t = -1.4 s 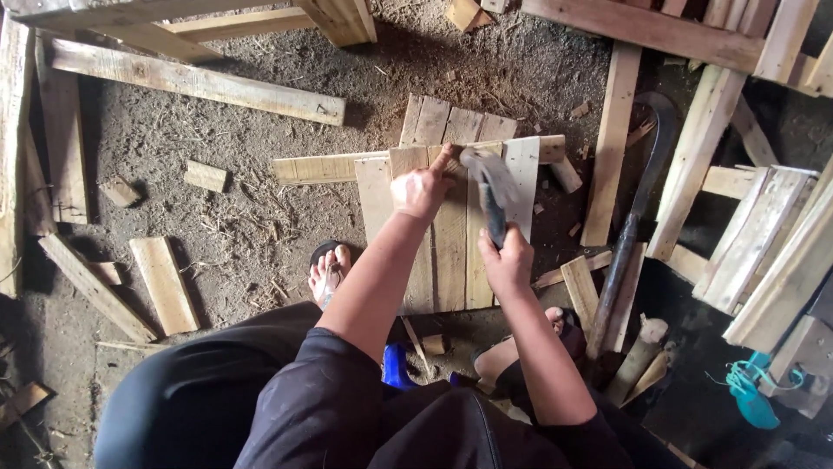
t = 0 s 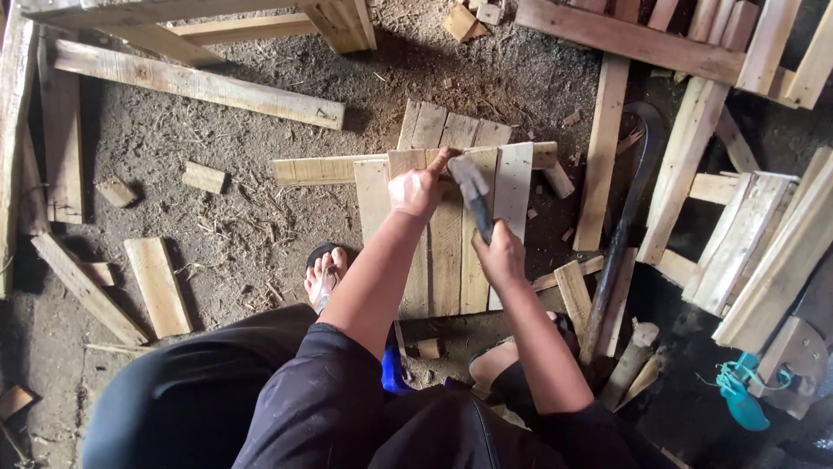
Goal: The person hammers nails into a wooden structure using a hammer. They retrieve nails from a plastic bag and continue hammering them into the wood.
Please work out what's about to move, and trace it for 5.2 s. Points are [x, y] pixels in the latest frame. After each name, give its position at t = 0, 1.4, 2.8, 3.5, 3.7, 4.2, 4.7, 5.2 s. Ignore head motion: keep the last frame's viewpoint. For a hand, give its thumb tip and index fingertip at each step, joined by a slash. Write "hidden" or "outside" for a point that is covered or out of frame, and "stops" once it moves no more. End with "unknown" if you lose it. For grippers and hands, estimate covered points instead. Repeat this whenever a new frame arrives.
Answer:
claw hammer with dark handle: [478, 206] [498, 212] [471, 224] [493, 214] [484, 201] [501, 215] [495, 217] [490, 207]
left hand: [449, 189]/[448, 147] [434, 189]/[436, 148] [436, 188]/[434, 145] [438, 194]/[436, 148] [436, 190]/[434, 147] [436, 193]/[433, 148] [433, 191]/[435, 150] [432, 185]/[437, 150]
right hand: [477, 234]/[489, 234] [496, 236]/[509, 237] [483, 240]/[495, 240] [486, 234]/[495, 241] [478, 229]/[491, 222] [489, 229]/[498, 229] [477, 233]/[494, 237] [481, 234]/[492, 237]

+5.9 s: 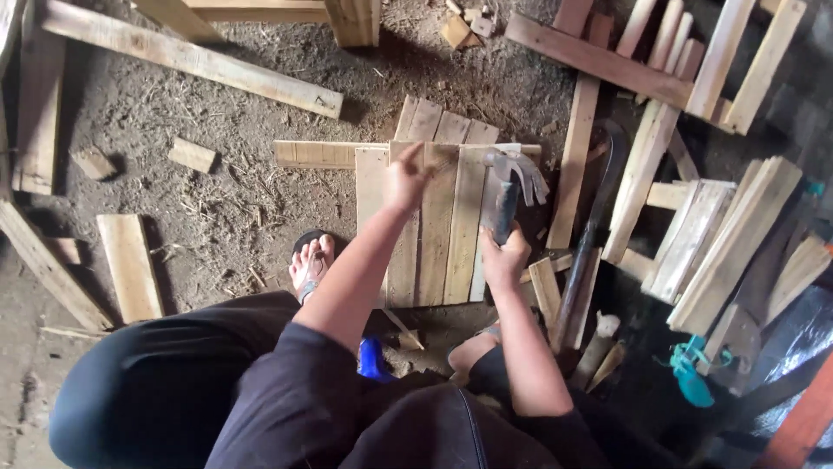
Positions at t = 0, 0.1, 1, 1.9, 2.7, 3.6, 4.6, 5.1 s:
claw hammer with dark handle: [506, 202] [508, 204] [485, 194] [484, 187] [478, 192] [474, 196] [461, 203] [464, 200]
left hand: [437, 170]/[427, 147] [407, 150]/[426, 159] [470, 218]/[469, 218] [453, 216]/[449, 220] [428, 178]/[431, 171] [442, 162]/[438, 159] [438, 161]/[435, 156] [433, 168]/[432, 161]
right hand: [485, 228]/[494, 229] [485, 229]/[495, 232] [466, 230]/[472, 224] [453, 219]/[465, 213] [474, 217]/[481, 211] [479, 224]/[485, 216] [455, 226]/[466, 223] [457, 223]/[469, 225]

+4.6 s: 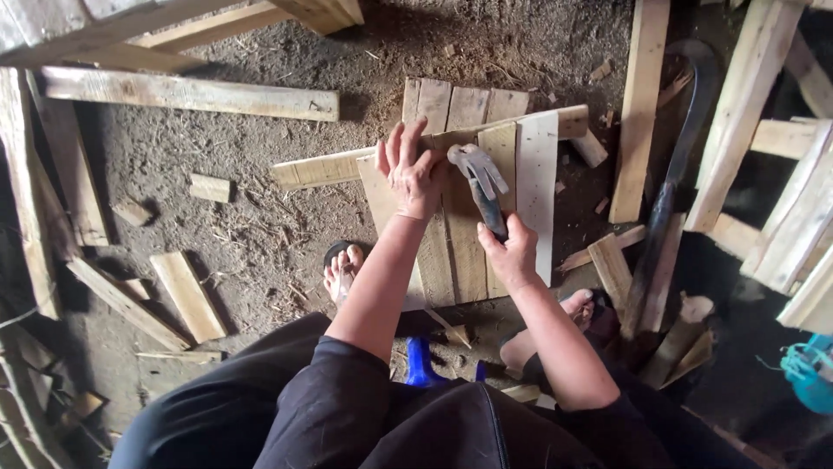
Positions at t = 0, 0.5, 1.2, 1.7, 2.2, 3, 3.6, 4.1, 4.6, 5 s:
claw hammer with dark handle: [485, 198] [488, 195] [490, 195] [489, 188] [492, 203] [481, 192] [511, 193] [538, 199] [545, 211] [559, 207]
left hand: [449, 158]/[443, 155] [446, 165]/[442, 158] [440, 180]/[436, 134] [437, 178]/[439, 134] [440, 176]/[439, 134] [438, 169]/[440, 132] [439, 168]/[438, 132] [463, 228]/[465, 228] [493, 222]/[494, 225] [493, 232]/[495, 228]
right hand: [482, 227]/[495, 221] [483, 223]/[498, 223] [485, 225]/[500, 227] [484, 216]/[497, 218] [478, 225]/[495, 227] [477, 221]/[494, 222] [501, 226]/[517, 228] [526, 233]/[535, 229] [529, 239]/[537, 237] [538, 237]/[548, 236]

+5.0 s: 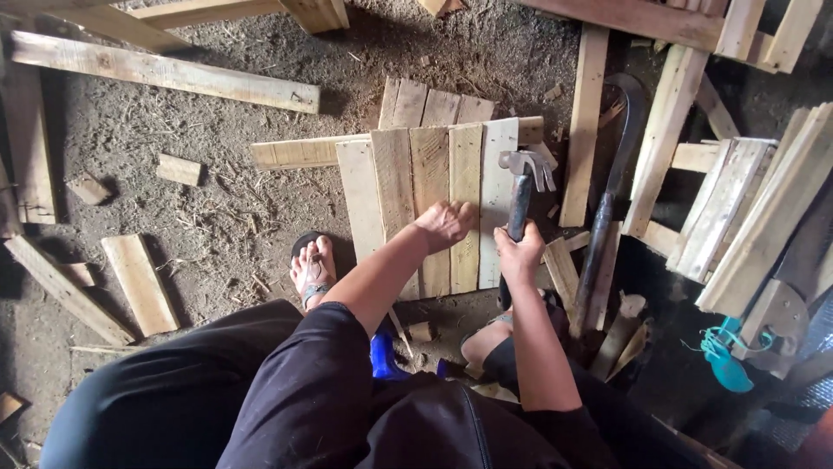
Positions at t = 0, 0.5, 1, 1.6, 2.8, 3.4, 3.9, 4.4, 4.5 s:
claw hammer with dark handle: [519, 205] [513, 197] [480, 194] [482, 194] [485, 196] [494, 194] [500, 189] [520, 190] [525, 189]
left hand: [460, 228]/[462, 224] [408, 156]/[409, 155] [392, 146]/[390, 143] [374, 140]/[369, 143] [387, 149]/[384, 150] [362, 134]/[357, 135] [456, 200]/[452, 198] [436, 194]/[445, 185] [442, 192]/[450, 187]
right hand: [501, 232]/[509, 231] [495, 225]/[503, 223] [471, 225]/[478, 222] [470, 227]/[482, 233] [473, 225]/[484, 229] [482, 222]/[493, 222] [486, 216]/[495, 215] [502, 207]/[510, 208] [507, 205]/[513, 207]

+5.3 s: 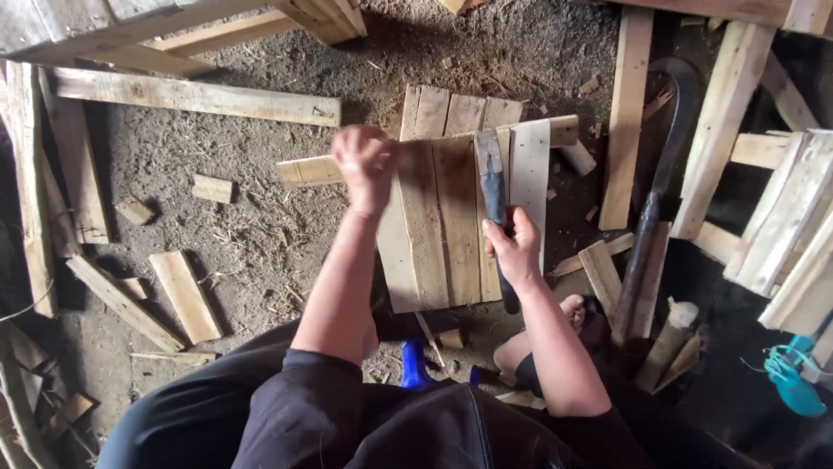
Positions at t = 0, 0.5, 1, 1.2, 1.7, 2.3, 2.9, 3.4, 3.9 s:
claw hammer with dark handle: [495, 199] [483, 200] [467, 198] [463, 201] [460, 199] [461, 200] [467, 194] [461, 195] [471, 202]
left hand: [406, 148]/[397, 148] [429, 157]/[424, 155] [430, 159]/[423, 156] [430, 161]/[423, 157] [427, 161]/[422, 157] [419, 176]/[408, 135] stops
right hand: [484, 221]/[490, 224] [473, 223]/[481, 226] [465, 217]/[465, 229] [461, 219]/[461, 230] [459, 218]/[460, 228] [463, 216]/[459, 227] [463, 215]/[462, 230] [464, 209]/[459, 221] [465, 218]/[461, 229]

